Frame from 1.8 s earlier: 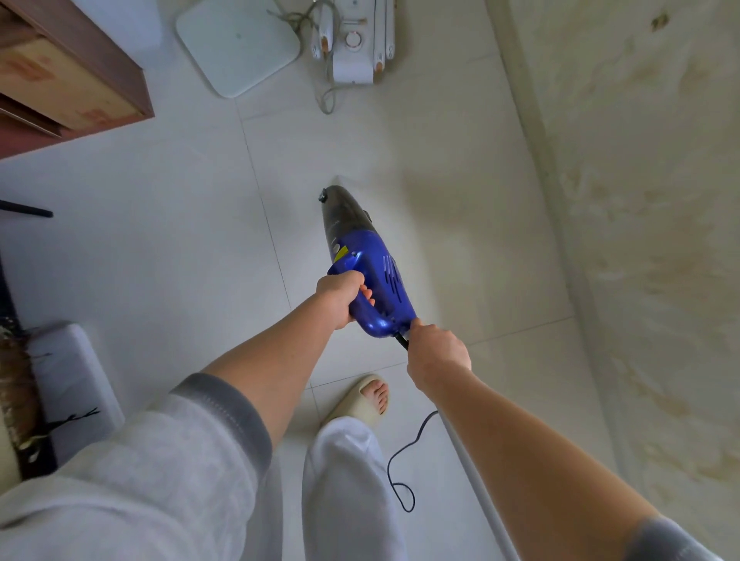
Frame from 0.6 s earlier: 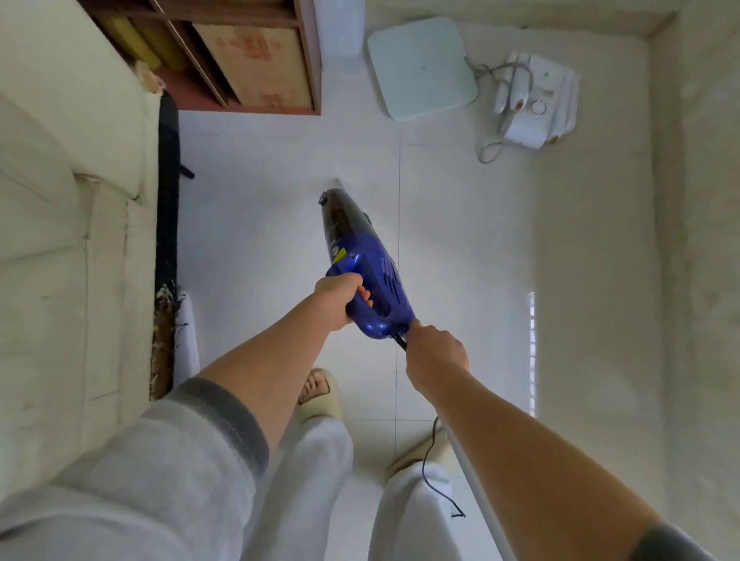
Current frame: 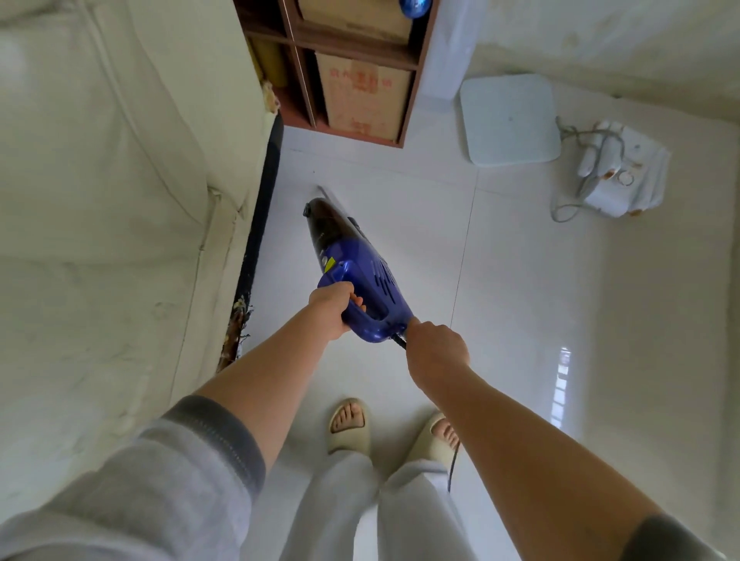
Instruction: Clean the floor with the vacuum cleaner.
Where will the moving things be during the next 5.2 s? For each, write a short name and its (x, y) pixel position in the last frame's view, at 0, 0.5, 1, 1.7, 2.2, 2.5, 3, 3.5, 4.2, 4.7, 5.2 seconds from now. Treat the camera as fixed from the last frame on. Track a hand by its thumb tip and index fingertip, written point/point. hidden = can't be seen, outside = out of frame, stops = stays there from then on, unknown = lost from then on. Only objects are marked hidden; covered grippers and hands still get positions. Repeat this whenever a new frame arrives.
blue stick vacuum cleaner: (353, 264) (357, 233) (361, 195) (343, 188) (356, 173) (383, 176) (424, 205) (460, 241) (474, 214) (523, 260) (623, 343)
white crevice nozzle: (326, 193) (328, 171) (328, 136) (309, 130) (328, 112) (355, 111) (405, 131) (455, 164) (479, 140) hidden hidden
left hand: (355, 299)/(355, 292) (359, 267)/(357, 262) (366, 229)/(364, 226) (349, 221)/(342, 218) (365, 207)/(359, 204) (387, 213)/(379, 210) (422, 240)/(411, 236) (448, 274)/(440, 266) (456, 239)/(449, 236) (504, 288)/(496, 281) (604, 368)/(582, 352)
right hand: (429, 353)/(418, 329) (439, 312)/(426, 292) (446, 261)/(431, 245) (435, 244)/(417, 233) (443, 234)/(427, 221) (464, 246)/(446, 233) (497, 295)/(488, 276) (500, 352)/(499, 331) (499, 320)/(495, 303) (545, 378)/(541, 360) (653, 479)/(643, 456)

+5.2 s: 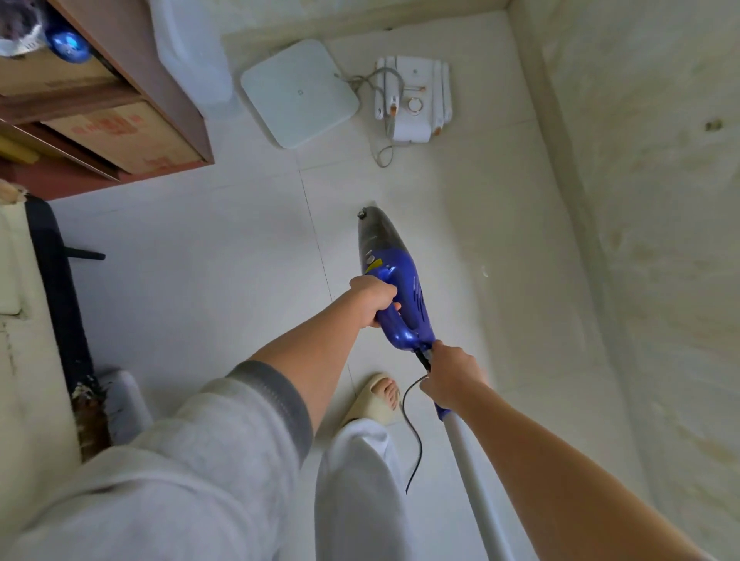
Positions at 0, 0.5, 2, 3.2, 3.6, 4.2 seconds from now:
blue stick vacuum cleaner: (392, 271) (331, 264) (432, 248) (448, 218) (495, 215) (418, 282)
left hand: (389, 298)/(380, 290) (329, 291)/(325, 283) (426, 274)/(417, 267) (431, 242)/(422, 236) (477, 233)/(470, 231) (414, 304)/(402, 299)
right hand: (434, 374)/(433, 356) (389, 351)/(384, 334) (477, 347)/(472, 331) (477, 315)/(473, 300) (498, 315)/(496, 304) (476, 389)/(469, 369)

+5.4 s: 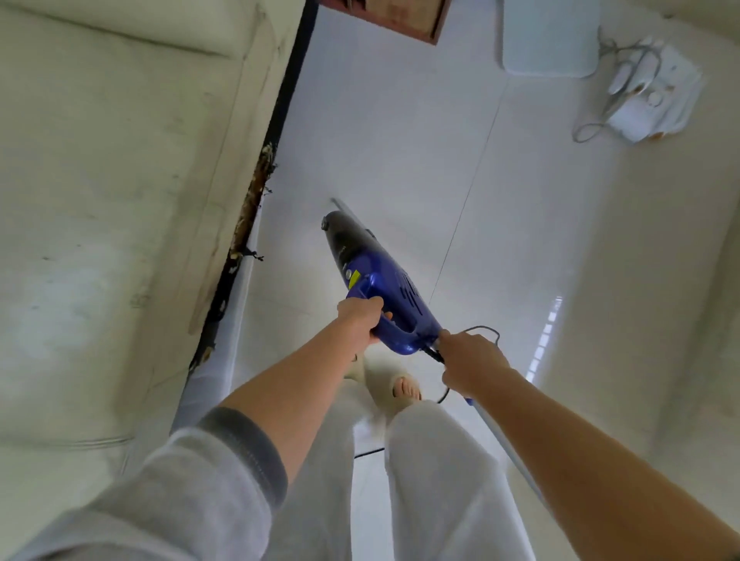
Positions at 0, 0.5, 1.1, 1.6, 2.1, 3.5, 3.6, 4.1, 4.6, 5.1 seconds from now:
blue stick vacuum cleaner: (375, 276) (387, 295) (373, 431) (371, 553) outside (494, 394) (508, 388) (501, 439) (573, 340) (567, 360)
white crevice nozzle: (341, 206) (336, 244) (303, 428) outside hidden hidden hidden hidden hidden hidden
left hand: (379, 308)/(371, 303) (401, 320)/(391, 317) (395, 440)/(388, 430) (396, 554)/(387, 539) outside (511, 399)/(496, 391) (526, 395)/(509, 389) (513, 444)/(497, 434) (587, 357)/(565, 351) (583, 377)/(562, 371)
right hand: (458, 360)/(442, 343) (483, 362)/(469, 345) (479, 434)/(461, 421) (473, 543)/(457, 529) outside (624, 429)/(611, 421) (641, 425)/(629, 416) (629, 456)/(611, 448) (695, 407)/(675, 394) (706, 415)/(677, 402)

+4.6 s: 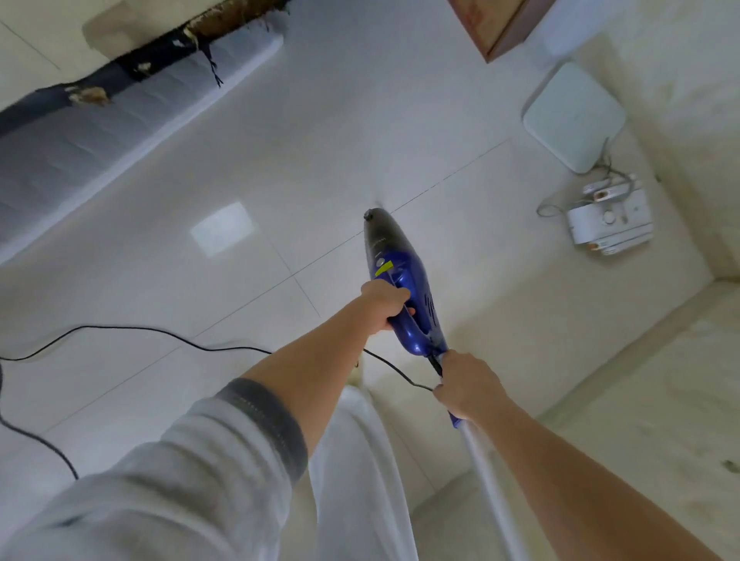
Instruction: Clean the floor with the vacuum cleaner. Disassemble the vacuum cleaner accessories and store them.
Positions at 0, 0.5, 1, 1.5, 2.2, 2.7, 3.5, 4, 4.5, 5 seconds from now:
blue stick vacuum cleaner: (400, 274) (383, 285) (232, 311) (169, 305) (191, 299) (198, 314) (200, 311) (218, 267) (236, 265) (221, 277)
white crevice nozzle: hidden hidden hidden hidden (101, 282) (74, 378) (70, 377) (80, 305) (107, 272) (106, 276)
left hand: (401, 297)/(391, 294) (386, 310)/(377, 306) (265, 322)/(263, 320) (202, 302)/(217, 299) (208, 346)/(216, 346) (217, 334)/(201, 287) (220, 330)/(201, 291) (221, 297)/(204, 256) (232, 289)/(224, 257) (173, 302)/(176, 294)
right hand: (449, 379)/(444, 367) (451, 385)/(440, 370) (349, 336)/(341, 328) (274, 307)/(265, 303) (219, 295)/(237, 307) (214, 309)/(238, 304) (214, 313)/(235, 309) (236, 288)/(240, 279) (252, 288)/(255, 281) (222, 288)/(228, 291)

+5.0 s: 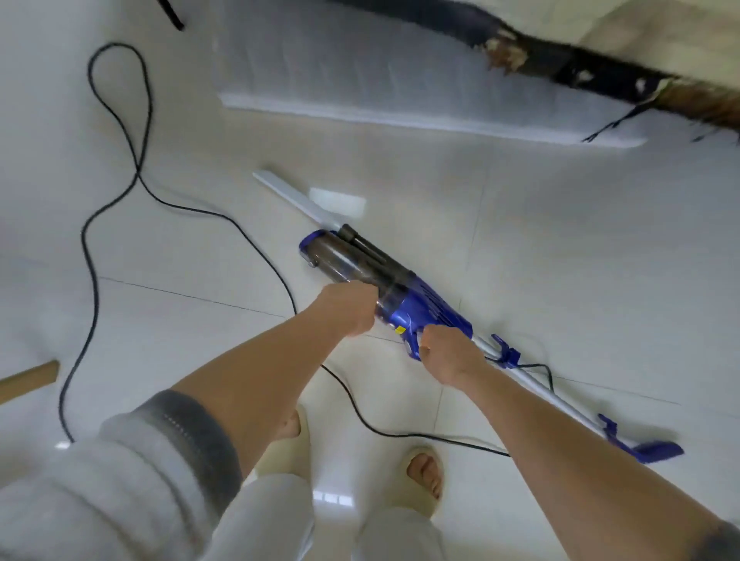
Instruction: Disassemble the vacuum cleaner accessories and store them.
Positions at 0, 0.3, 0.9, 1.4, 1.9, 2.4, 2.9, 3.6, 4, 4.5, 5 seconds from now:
black power plug with cord: hidden hidden outside outside outside outside outside (158, 444) (167, 435) (167, 435) hidden
left hand: (366, 306)/(368, 295) (255, 345)/(256, 324) outside outside outside outside outside (109, 533)/(103, 517) outside/(125, 548) (439, 556)/(421, 488) (298, 325)/(304, 295)
right hand: (425, 339)/(427, 348) (400, 331)/(401, 347) outside outside outside outside outside (180, 444)/(169, 449) (312, 549)/(310, 544) outside/(610, 554) (475, 383)/(475, 370)

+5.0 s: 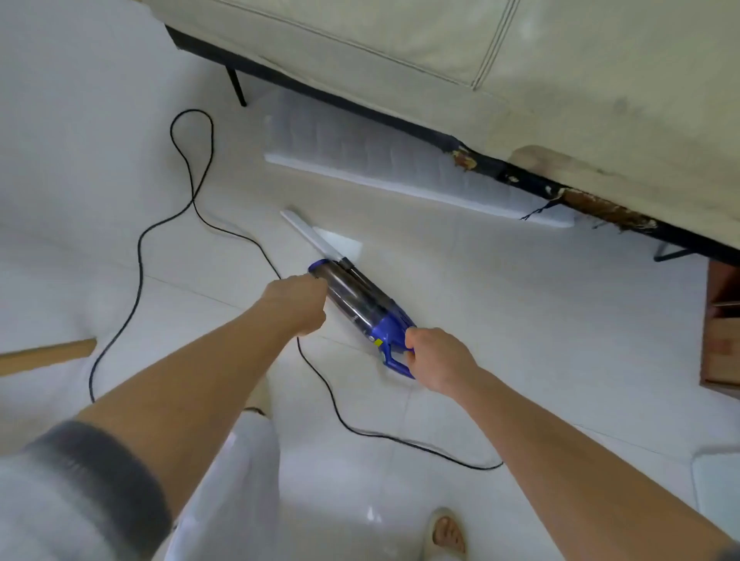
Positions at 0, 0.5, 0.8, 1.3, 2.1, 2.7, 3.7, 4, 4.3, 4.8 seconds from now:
blue stick vacuum cleaner: (379, 320) (379, 320) (370, 319) (370, 320) (399, 322) (403, 320) (403, 318) (402, 315) (396, 307) (409, 288)
white crevice nozzle: (310, 234) (310, 234) (310, 234) (311, 228) (322, 235) (323, 235) (321, 242) (318, 221) (330, 220) (334, 242)
left hand: (315, 297)/(319, 284) (275, 245)/(290, 235) (312, 244)/(329, 231) (333, 246)/(340, 240) (337, 258)/(342, 254) (344, 254)/(348, 249) (342, 255)/(345, 252) (322, 233)/(317, 231) (334, 225)/(329, 222) (355, 209)/(352, 214)
right hand: (410, 344)/(413, 341) (312, 285)/(334, 265) (321, 268)/(343, 260) (348, 249)/(349, 263) (368, 265)/(371, 258) (370, 264)/(371, 259) (372, 263)/(374, 261) (378, 255)/(376, 266) (376, 245)/(373, 262) (361, 251)/(360, 259)

